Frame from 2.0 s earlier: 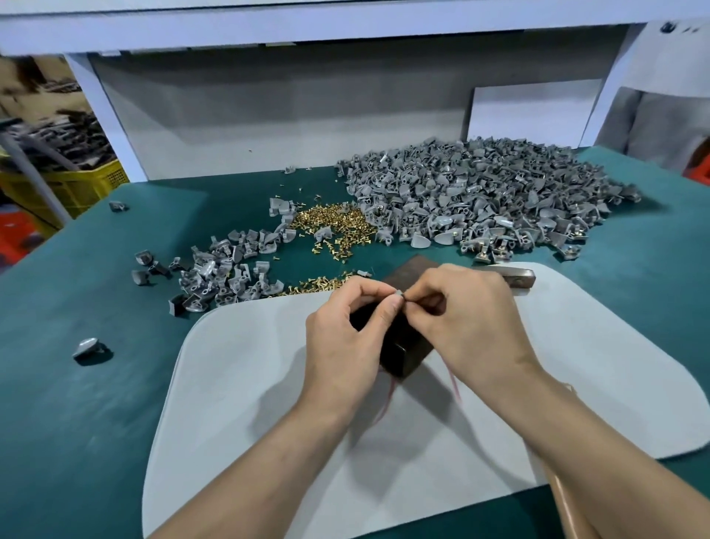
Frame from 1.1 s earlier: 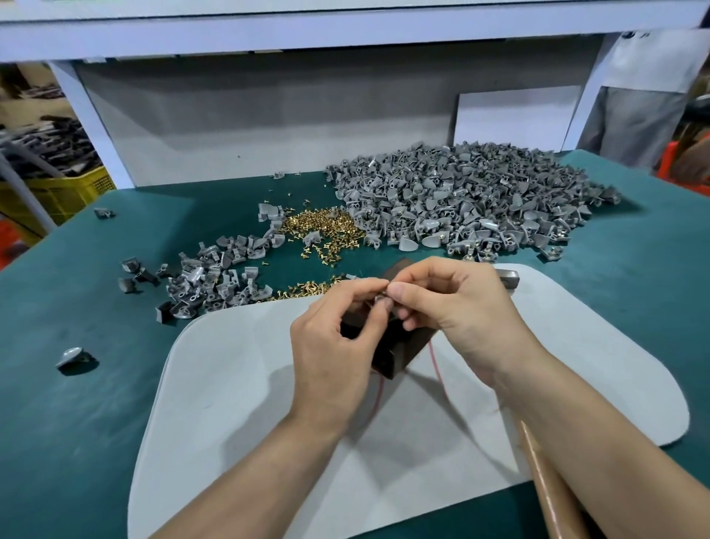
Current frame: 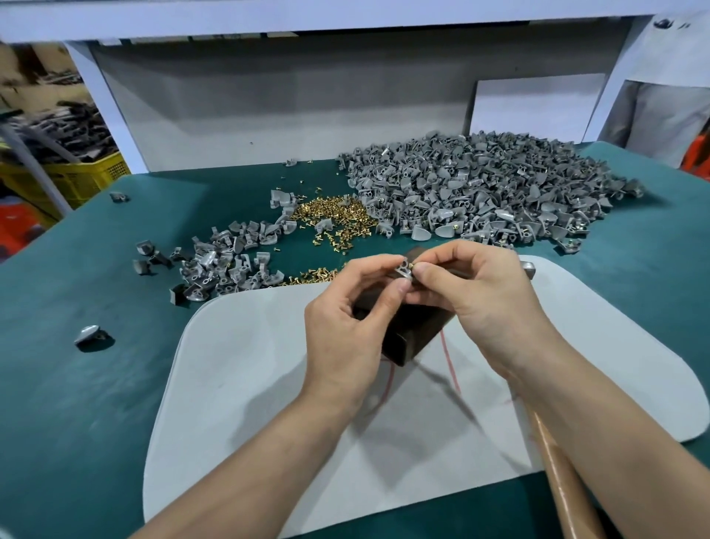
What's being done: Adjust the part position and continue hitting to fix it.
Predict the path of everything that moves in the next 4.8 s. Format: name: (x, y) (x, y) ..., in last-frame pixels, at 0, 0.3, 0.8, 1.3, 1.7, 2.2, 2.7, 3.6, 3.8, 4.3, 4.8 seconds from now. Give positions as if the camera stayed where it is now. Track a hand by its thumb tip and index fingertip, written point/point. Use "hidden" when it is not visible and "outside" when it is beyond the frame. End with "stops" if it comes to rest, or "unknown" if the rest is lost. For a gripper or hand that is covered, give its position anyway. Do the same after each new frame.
small brass nail: (410, 267) (409, 271) (407, 277) hidden hidden hidden hidden (406, 275) (406, 280) hidden hidden
left hand: (406, 283)/(407, 261) (406, 278)/(405, 241) (400, 276)/(403, 243) (403, 280)/(398, 249) (402, 279)/(398, 248) (401, 281)/(395, 257) (405, 287)/(400, 266) (397, 283)/(394, 255) (401, 283)/(396, 256) (406, 287)/(403, 257) (407, 290)/(401, 259)
right hand: (410, 267)/(412, 270) (401, 273)/(405, 272) (400, 282)/(407, 281) (404, 267)/(408, 270) (403, 270)/(404, 273) (403, 270)/(404, 273) (405, 276)/(407, 280) (412, 270)/(404, 271) (407, 277)/(404, 278) (407, 278)/(406, 281) (404, 283)/(404, 284)

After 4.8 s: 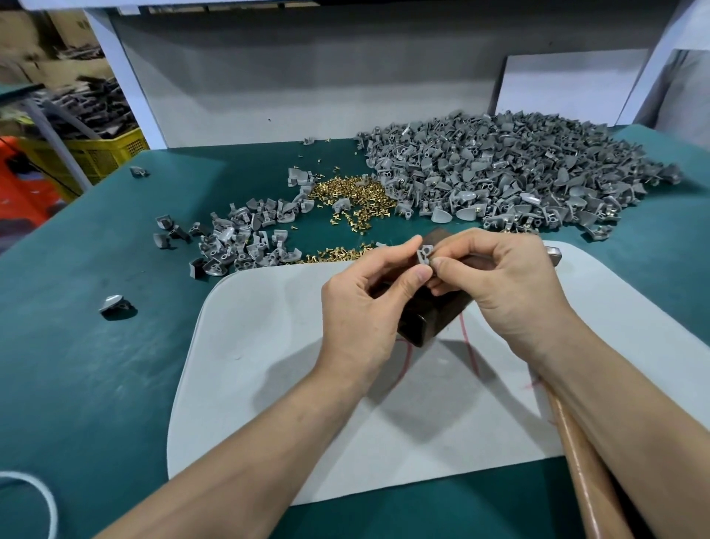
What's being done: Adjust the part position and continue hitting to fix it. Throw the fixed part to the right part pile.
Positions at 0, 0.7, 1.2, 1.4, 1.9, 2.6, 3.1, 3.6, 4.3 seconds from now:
wooden-handled hammer: (567, 420) (591, 401) (648, 378) (614, 401) (625, 394) (609, 413) (639, 378) (566, 390) (549, 389)
small gray plastic part: (425, 255) (416, 259) (428, 273) (427, 275) (429, 275) (426, 275) (429, 272) (435, 276) (459, 91)
small brass nail: hidden (418, 255) (425, 271) (423, 272) (425, 272) hidden hidden (431, 271) hidden
left hand: (428, 270)/(424, 237) (421, 269)/(411, 257) (417, 276)/(417, 276) (412, 278)/(415, 276) (415, 276)/(417, 276) (414, 277)/(417, 278) (418, 275)/(422, 278) (421, 275)/(424, 288) (463, 100)/(462, 108)
right hand: (425, 263)/(426, 263) (506, 288)/(543, 297) (517, 215)/(526, 240) (470, 244)/(484, 257) (469, 210)/(479, 208) (457, 235)/(467, 232) (523, 189)/(529, 213) (518, 258)/(544, 281) (513, 253)/(532, 278)

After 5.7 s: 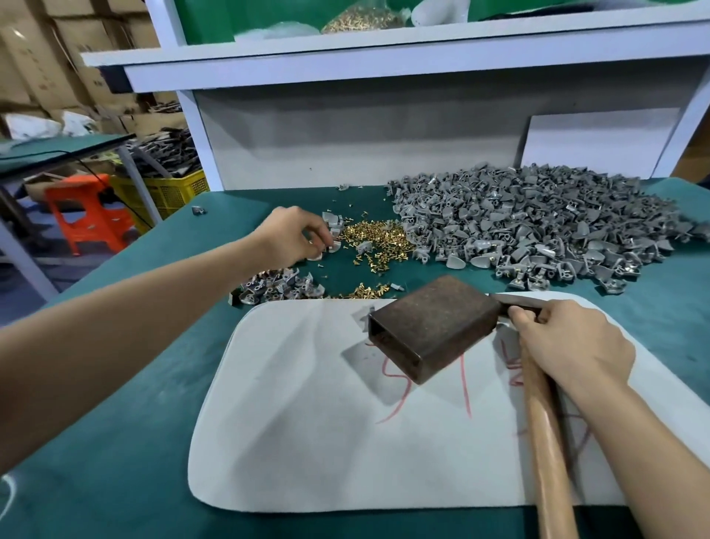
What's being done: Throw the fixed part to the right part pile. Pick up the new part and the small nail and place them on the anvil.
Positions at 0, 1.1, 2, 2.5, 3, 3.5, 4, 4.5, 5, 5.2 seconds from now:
wooden-handled hammer: (544, 428) (542, 431) (539, 464) stops
small gray plastic part: (332, 244) (441, 314) (475, 296) (434, 310) (422, 316) (417, 321) (420, 314) stops
left hand: (311, 247)/(328, 245) (436, 299)/(442, 300) (473, 301)/(479, 289) (422, 322)/(425, 312) (414, 318)/(417, 316) (416, 311)/(408, 308) (426, 329)/(428, 301) (428, 328)/(427, 300) (424, 330)/(429, 303) (424, 331)/(429, 305)
right hand: (519, 301)/(540, 323) (523, 302)/(543, 320) (473, 295)/(469, 275) (437, 314)/(434, 311) (426, 315)/(422, 312) (420, 321)/(418, 318) (426, 319)/(427, 318) (425, 320)/(426, 322) (426, 323)/(426, 320) (430, 325)/(425, 319)

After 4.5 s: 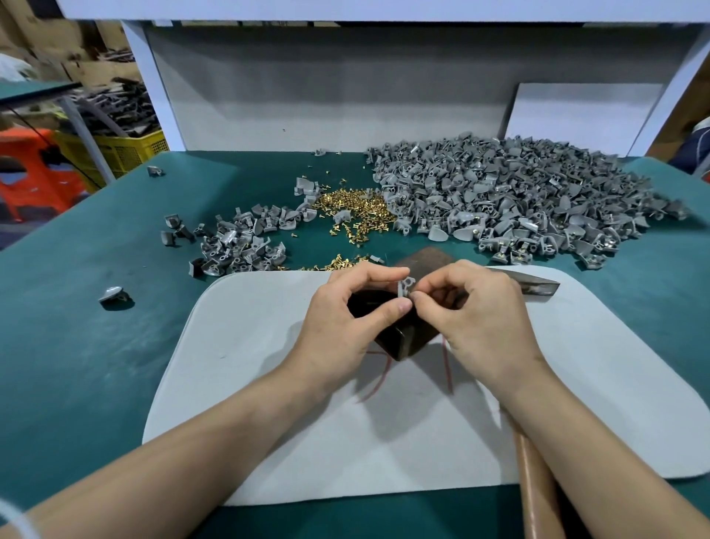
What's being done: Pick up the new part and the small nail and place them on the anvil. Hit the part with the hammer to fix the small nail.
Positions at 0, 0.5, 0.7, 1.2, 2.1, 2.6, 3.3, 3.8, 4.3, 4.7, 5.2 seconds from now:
wooden-handled hammer: (528, 447) (528, 447) (528, 447) (528, 447) (528, 447) (529, 407) (653, 406) (574, 437) (567, 427) (546, 439) (598, 408)
small brass nail: (411, 291) (411, 292) (412, 293) (415, 292) (414, 295) (399, 286) (400, 291) stops
left hand: (412, 302)/(412, 271) (408, 304)/(413, 275) (408, 305)/(414, 277) (411, 306)/(416, 276) (408, 308)/(412, 281) (401, 305)/(386, 286) (395, 298)/(394, 276) (387, 297)/(388, 294) (389, 297)/(390, 297) stops
right hand: (409, 294)/(411, 295) (410, 296)/(410, 293) (413, 299)/(409, 292) (415, 300)/(410, 294) (419, 300)/(410, 296) (492, 283)/(524, 306) (515, 281)/(530, 259) (430, 255)/(441, 280) (419, 233)/(433, 249) (417, 237)/(427, 247) (508, 199)/(508, 227)

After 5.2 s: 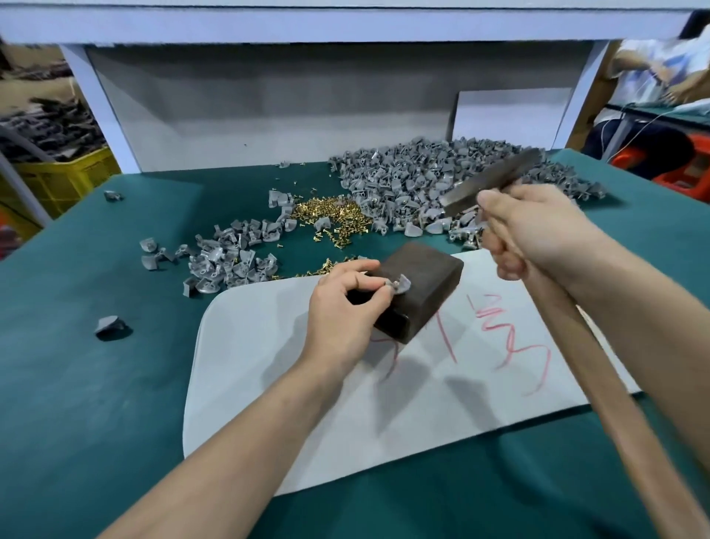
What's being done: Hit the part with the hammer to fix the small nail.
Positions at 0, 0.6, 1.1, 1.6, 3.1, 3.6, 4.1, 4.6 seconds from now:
wooden-handled hammer: (577, 345) (541, 374) (556, 376) (553, 370) (555, 382) (574, 373) (462, 309) (557, 349)
small gray plastic part: (399, 284) (404, 281) (405, 282) (402, 284) (407, 291) (404, 290) (408, 293) (407, 299)
left hand: (391, 288)/(394, 291) (390, 285)/(394, 293) (391, 284)/(397, 291) (387, 283)/(395, 286) (394, 292)/(398, 293) (393, 288)/(392, 300) (400, 293)/(395, 298) (403, 298)/(400, 300)
right hand: (480, 193)/(485, 216) (475, 266)/(486, 294) (481, 269)/(487, 293) (481, 270)/(487, 295) (486, 271)/(509, 295) (479, 252)/(494, 279) (428, 300)/(432, 302) (428, 274)/(448, 292)

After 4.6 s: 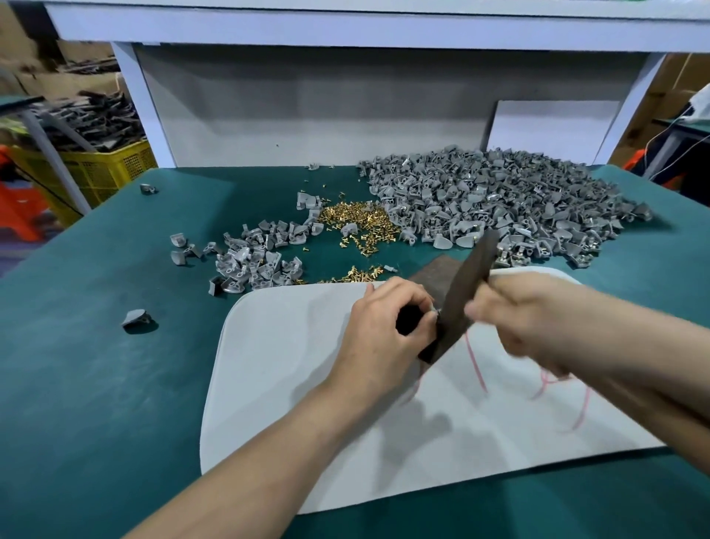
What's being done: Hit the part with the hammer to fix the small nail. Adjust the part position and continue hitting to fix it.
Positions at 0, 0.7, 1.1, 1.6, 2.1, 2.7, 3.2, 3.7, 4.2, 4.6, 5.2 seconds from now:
wooden-handled hammer: (605, 389) outside (707, 416) (709, 418) (698, 407) (582, 423) (586, 419) (578, 417) (595, 400) (613, 400) (629, 412)
small gray plastic part: (436, 317) (560, 352) (520, 329) (477, 306) (441, 286) (432, 292) (430, 288) (432, 295) (429, 297) stops
left hand: (432, 315)/(428, 317) (485, 328)/(485, 318) (556, 333)/(570, 322) (521, 273)/(502, 269) (427, 283)/(432, 279) (419, 302)/(419, 295) (417, 289)/(424, 281) (428, 285)/(428, 288) (426, 284)/(428, 288) (421, 287)/(430, 297) (414, 299)/(426, 297)
right hand: (462, 293)/(483, 315) (585, 257)/(595, 274) (588, 268)/(603, 284) (581, 270)/(593, 284) (578, 269)/(589, 285) (470, 276)/(475, 310) (472, 274)/(478, 306) (452, 264)/(469, 294) (460, 243)/(472, 278) (481, 240)/(491, 277) (555, 295)/(583, 318)

